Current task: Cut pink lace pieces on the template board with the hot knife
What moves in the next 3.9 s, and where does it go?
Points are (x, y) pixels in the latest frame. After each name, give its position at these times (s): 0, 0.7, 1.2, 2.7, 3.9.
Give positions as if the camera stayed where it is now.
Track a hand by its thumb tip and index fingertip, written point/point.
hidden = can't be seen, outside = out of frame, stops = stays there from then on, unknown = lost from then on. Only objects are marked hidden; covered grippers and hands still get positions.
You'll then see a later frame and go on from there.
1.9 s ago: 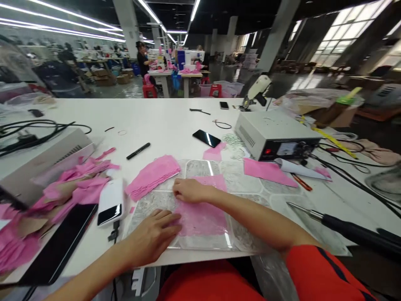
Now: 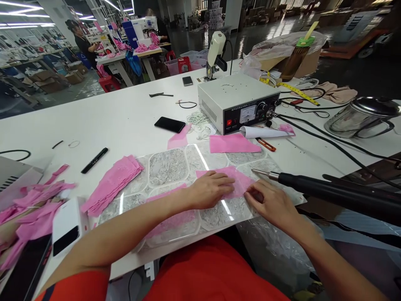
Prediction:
pink lace piece with scalloped edge: (231, 180) (233, 179) (228, 183) (223, 184) (223, 185)
left hand: (224, 193)/(232, 192) (231, 191)/(243, 191) (199, 206)/(215, 204) (205, 199)/(221, 201) (206, 200)/(220, 202)
right hand: (247, 192)/(249, 195) (260, 199)/(266, 210) (220, 199)/(223, 205) (219, 200)/(224, 207) (224, 211)/(217, 210)

